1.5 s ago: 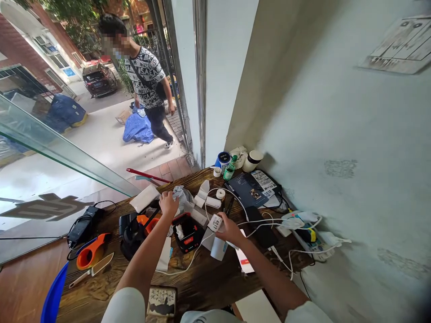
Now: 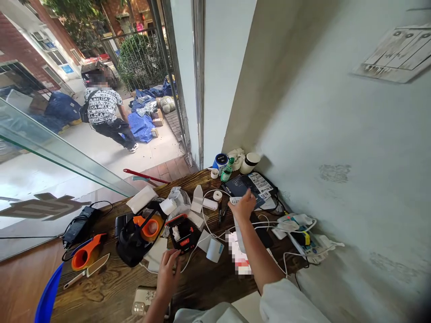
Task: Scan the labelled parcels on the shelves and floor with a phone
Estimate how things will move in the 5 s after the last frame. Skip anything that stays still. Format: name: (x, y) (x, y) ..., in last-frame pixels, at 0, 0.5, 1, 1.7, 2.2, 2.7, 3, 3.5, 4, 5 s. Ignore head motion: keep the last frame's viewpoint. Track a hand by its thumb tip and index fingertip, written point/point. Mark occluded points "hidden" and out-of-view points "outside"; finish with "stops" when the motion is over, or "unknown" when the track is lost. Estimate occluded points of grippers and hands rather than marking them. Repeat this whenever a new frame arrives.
white label paper roll: (218, 196) (205, 216) (199, 258) (192, 275) (190, 275) (190, 275) (188, 273) (192, 270) (193, 270) (187, 268)
curled strip of printed labels: (236, 203) (234, 215) stops
left hand: (178, 260)/(183, 251) (192, 245)/(193, 232) (187, 273)/(193, 269) (180, 299)/(182, 293) (175, 299)/(177, 298) (173, 291)/(173, 292) (174, 291)/(175, 278) (175, 297)/(179, 293) (176, 298)/(180, 298) (168, 300)/(173, 291)
right hand: (229, 200)/(239, 189) (205, 220)/(205, 211) (194, 279)/(192, 257) (184, 309)/(180, 280) (181, 312)/(178, 281) (181, 311)/(179, 279) (182, 293)/(181, 276) (179, 303)/(178, 280) (180, 301)/(178, 281) (172, 297)/(173, 277)

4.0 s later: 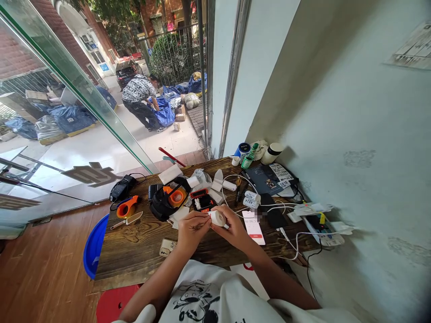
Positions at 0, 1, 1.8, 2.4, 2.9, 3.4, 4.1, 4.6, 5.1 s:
white label paper roll: (218, 218) (213, 216) (213, 218) (213, 219) (209, 226) (210, 222) (211, 222) stops
left hand: (210, 221)/(213, 221) (204, 221)/(208, 216) (203, 218)/(206, 220) (205, 220)/(204, 216) (201, 214)/(203, 218) (201, 222)/(205, 221) (205, 225)/(207, 225) (205, 225)/(207, 223) (207, 226)/(207, 221)
right hand: (212, 224)/(211, 212) (207, 221)/(208, 209) (206, 224)/(206, 212) (206, 226)/(206, 214) (211, 226)/(202, 211) unknown

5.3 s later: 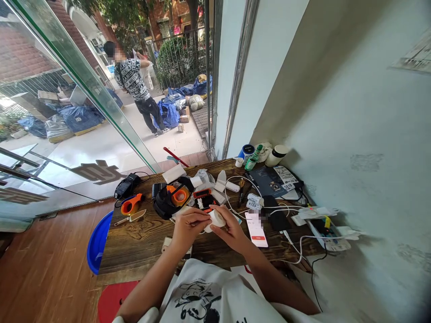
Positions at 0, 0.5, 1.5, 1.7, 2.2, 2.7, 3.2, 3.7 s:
white label paper roll: (217, 218) (217, 219) (214, 218) (213, 219) (215, 218) (214, 222) (210, 220) (176, 231)
left hand: (211, 222)/(212, 220) (209, 218)/(210, 221) (210, 218)/(205, 220) (208, 215)/(206, 217) (211, 222)/(209, 218) (208, 219)/(207, 220) (202, 217)/(203, 221) (148, 232)/(149, 236)
right hand: (212, 226)/(210, 207) (214, 227)/(211, 205) (213, 224)/(209, 211) (213, 222)/(208, 211) (213, 221)/(209, 210) (214, 222)/(209, 211) (208, 220)/(205, 211) (176, 227)/(174, 220)

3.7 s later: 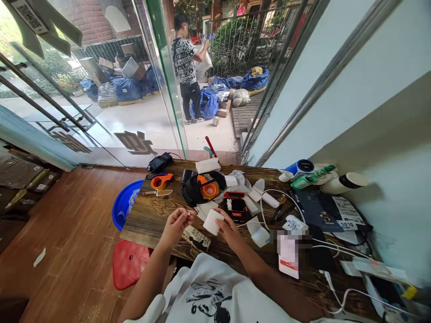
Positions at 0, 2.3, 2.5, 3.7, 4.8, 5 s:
white label paper roll: (213, 222) (178, 219) (184, 218) (246, 208) (252, 206) (250, 207)
left hand: (187, 213)/(185, 216) (123, 196)/(122, 199) (138, 190)/(140, 195) (244, 216)/(244, 201) (247, 216)/(235, 202) (244, 212)/(231, 200)
right hand: (215, 219)/(211, 211) (179, 218)/(182, 216) (182, 218)/(189, 211) (253, 205)/(248, 207) (252, 208)/(255, 203) (255, 207)/(257, 201)

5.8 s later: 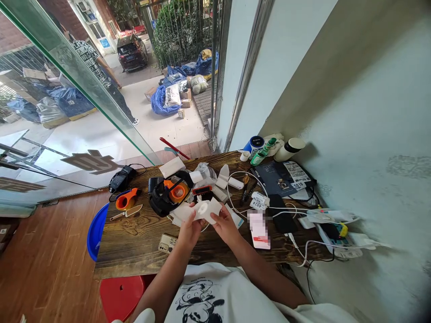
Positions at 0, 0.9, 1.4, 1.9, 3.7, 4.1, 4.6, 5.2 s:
white label paper roll: (212, 210) (211, 215) (207, 217) (204, 221) (212, 212) (210, 198) (206, 200) (206, 200)
left hand: (195, 211)/(195, 205) (207, 221)/(193, 213) (202, 223)/(198, 209) (197, 225)/(194, 215) (212, 222)/(207, 212) (201, 207)/(205, 200) (199, 204)/(201, 201) (201, 203)/(201, 199)
right hand: (212, 213)/(213, 203) (216, 227)/(213, 221) (209, 227)/(217, 208) (209, 224)/(207, 216) (212, 218)/(210, 210) (211, 205)/(209, 196) stops

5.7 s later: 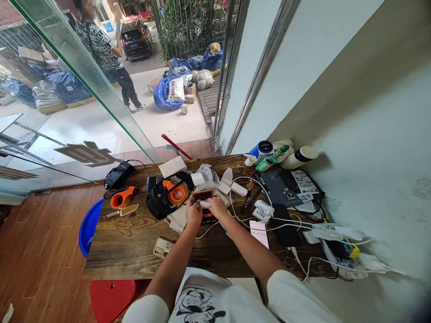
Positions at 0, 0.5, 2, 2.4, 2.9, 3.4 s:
left hand: (198, 206)/(200, 201) (201, 209)/(200, 203) (204, 207)/(206, 202) (206, 207)/(207, 196) (203, 213)/(210, 209) (173, 244)/(177, 231)
right hand: (209, 207)/(204, 201) (204, 203)/(204, 199) (213, 211)/(210, 211) (213, 211)/(211, 209) (219, 213)/(210, 206) (237, 243)/(236, 249)

